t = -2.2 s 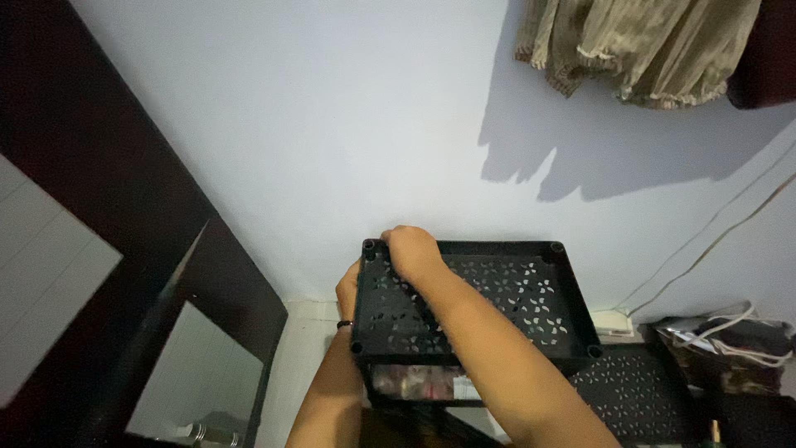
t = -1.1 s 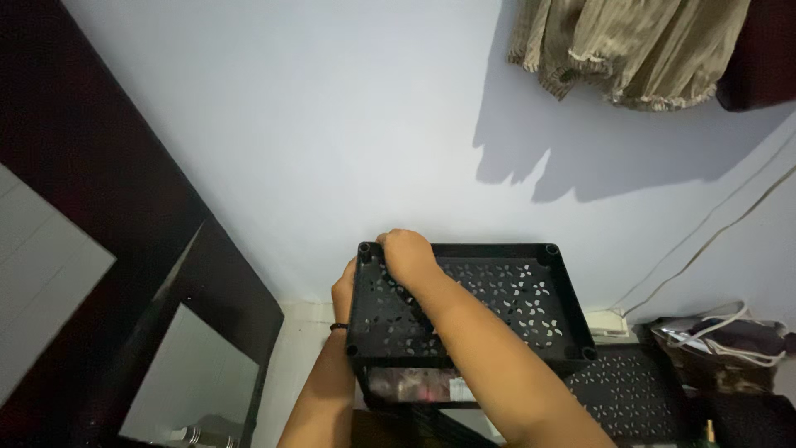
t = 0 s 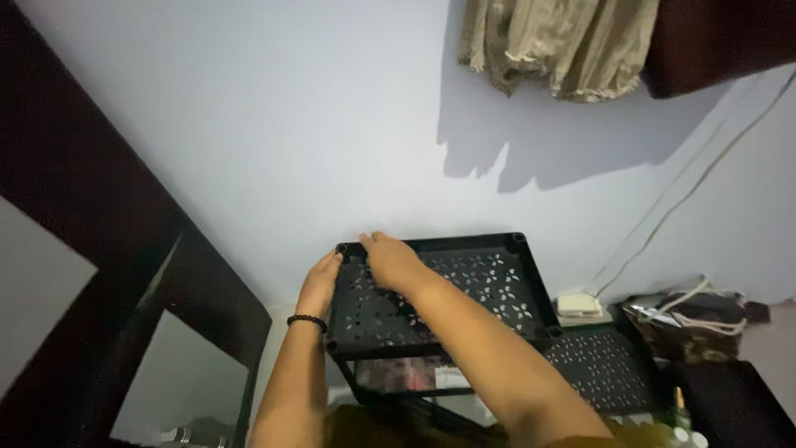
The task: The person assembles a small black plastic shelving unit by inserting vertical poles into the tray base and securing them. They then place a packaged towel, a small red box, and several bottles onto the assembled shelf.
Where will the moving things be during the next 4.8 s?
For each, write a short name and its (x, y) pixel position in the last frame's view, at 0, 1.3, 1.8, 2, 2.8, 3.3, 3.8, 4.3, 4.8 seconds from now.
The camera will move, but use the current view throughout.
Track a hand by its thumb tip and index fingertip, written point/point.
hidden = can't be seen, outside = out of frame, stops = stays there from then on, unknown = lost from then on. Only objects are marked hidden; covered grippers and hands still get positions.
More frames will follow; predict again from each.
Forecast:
small flat red and beige box: hidden outside outside outside outside (633, 396) (621, 404) stops
left hand: (339, 254)/(345, 249) (436, 332)/(424, 311) stops
right hand: (378, 263)/(361, 234) (558, 395)/(562, 353) outside outside outside (645, 394)/(634, 387) (635, 415)/(627, 407) outside outside

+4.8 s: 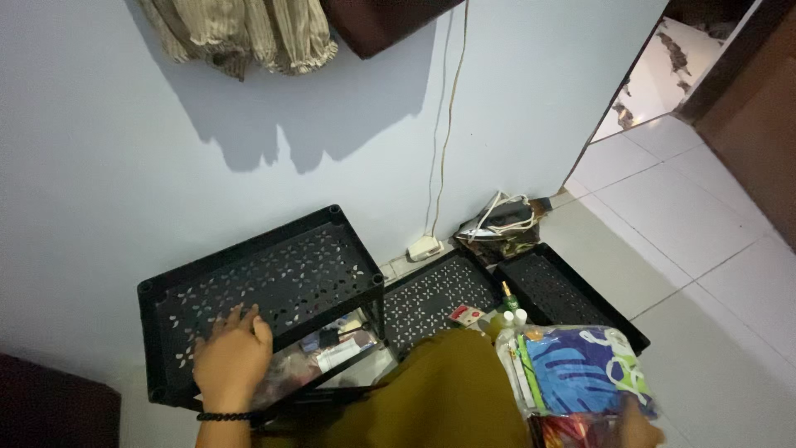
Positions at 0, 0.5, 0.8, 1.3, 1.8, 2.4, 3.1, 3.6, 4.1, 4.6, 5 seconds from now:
blue patterned towel in clear plastic: (577, 371) (591, 366) (602, 324) (426, 341) (299, 294) (211, 283) (217, 296) (221, 295) (222, 288) (223, 292) (227, 293)
left hand: (257, 322)/(249, 310) (257, 323)/(251, 308) (255, 321)/(249, 307) (363, 376)/(341, 313) (247, 351)/(269, 349) (157, 349)/(152, 334) (187, 352)/(124, 339) (185, 350)/(130, 327) (203, 335)/(187, 323) stops
right hand: (615, 386)/(654, 386) (623, 377)/(633, 381) (631, 339)/(646, 343) (501, 342)/(491, 309) (404, 310)/(445, 263) (305, 278)/(317, 232) (301, 290)/(299, 252) (303, 296)/(308, 281) (229, 325)/(227, 302) (298, 305)/(291, 300) (292, 280)/(286, 275)

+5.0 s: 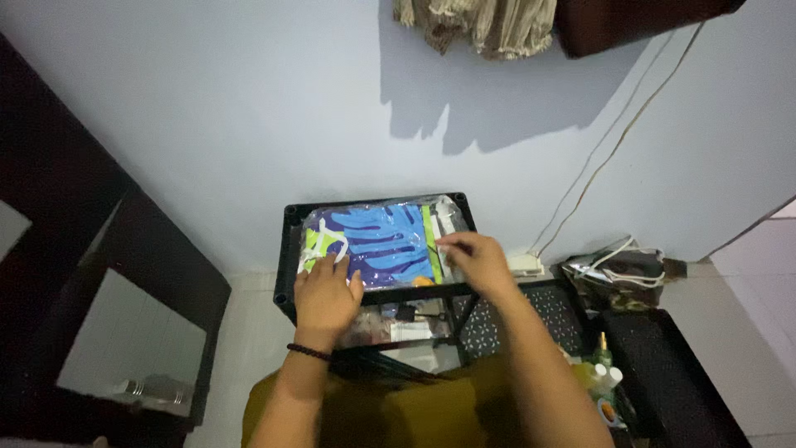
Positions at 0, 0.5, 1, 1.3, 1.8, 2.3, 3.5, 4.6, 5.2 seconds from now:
small yellow item: hidden hidden hidden hidden (413, 394) hidden (437, 257) stops
right hand: (443, 253)/(437, 246) (401, 439)/(395, 440) outside outside (420, 394)/(417, 391) (446, 256)/(439, 253) (463, 285)/(461, 277) (626, 365)/(626, 363) outside/(637, 445)

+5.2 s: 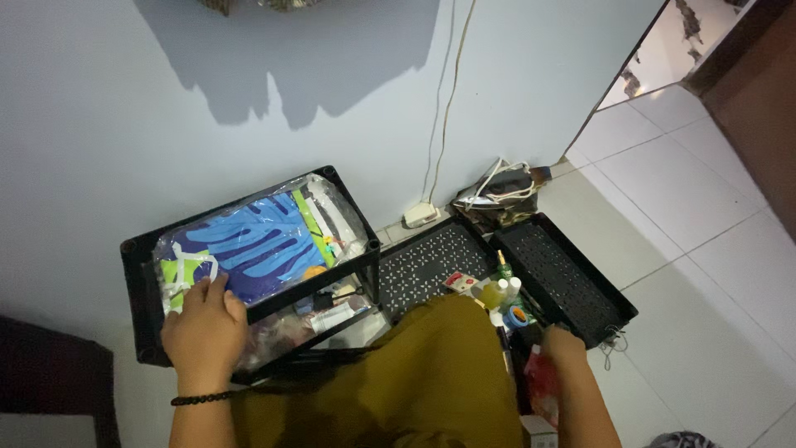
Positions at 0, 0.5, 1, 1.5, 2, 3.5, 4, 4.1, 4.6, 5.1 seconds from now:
orange-red plastic packet: (542, 377) (542, 382) (554, 395) (549, 369) (391, 351) (302, 372) (289, 312) (289, 308) hidden hidden
left hand: (229, 296)/(221, 276) (227, 293)/(220, 272) (224, 291)/(216, 272) (228, 292)/(217, 272) (383, 374)/(362, 323) (317, 332)/(322, 321) (285, 305)/(279, 310) (286, 303)/(277, 309) (304, 278)/(292, 277) (309, 267)/(295, 262)
right hand: (542, 347)/(546, 335) (542, 348)/(548, 343) (560, 361)/(562, 357) (560, 333)/(559, 332) (433, 311)/(433, 303) (333, 377)/(320, 331) (350, 337)/(341, 308) (354, 335)/(344, 310) (356, 337)/(344, 320) (356, 338)/(345, 326)

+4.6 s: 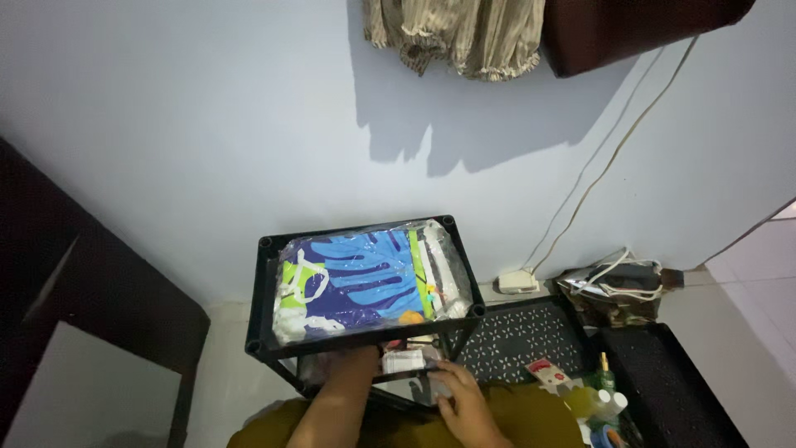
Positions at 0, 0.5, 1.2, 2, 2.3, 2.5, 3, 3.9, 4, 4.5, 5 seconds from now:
left hand: (394, 314)/(383, 309) (401, 304)/(389, 295) (420, 358)/(410, 334) (382, 317)/(374, 279) (381, 320)/(371, 282) (380, 320)/(370, 284) stops
right hand: (440, 399)/(431, 375) (437, 399)/(430, 382) (447, 390)/(437, 373) (633, 434)/(630, 425) outside outside outside outside outside outside outside

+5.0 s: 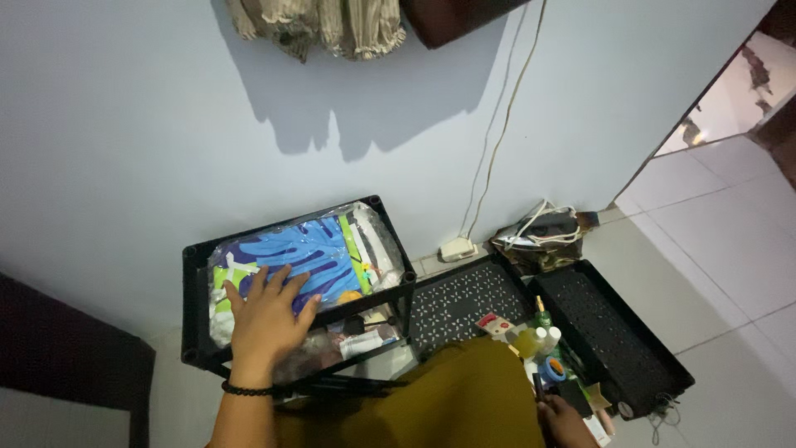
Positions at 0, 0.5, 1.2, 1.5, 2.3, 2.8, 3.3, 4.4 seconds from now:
black plastic pole: hidden hidden (581, 426) (586, 335) (480, 350) (462, 363) (472, 223) (419, 228)
left hand: (316, 299)/(304, 274) (316, 302)/(303, 279) (318, 299)/(305, 276) (321, 298)/(315, 272) (425, 388)/(426, 384) (434, 385)/(430, 379) (373, 300)/(356, 292) (371, 298)/(354, 296)
right hand: (535, 397)/(535, 401) (540, 391)/(546, 382) (588, 362)/(589, 354) (648, 335)/(645, 328) (535, 312)/(533, 291) (523, 301)/(504, 319) (462, 196)/(466, 233) (407, 204)/(418, 231)

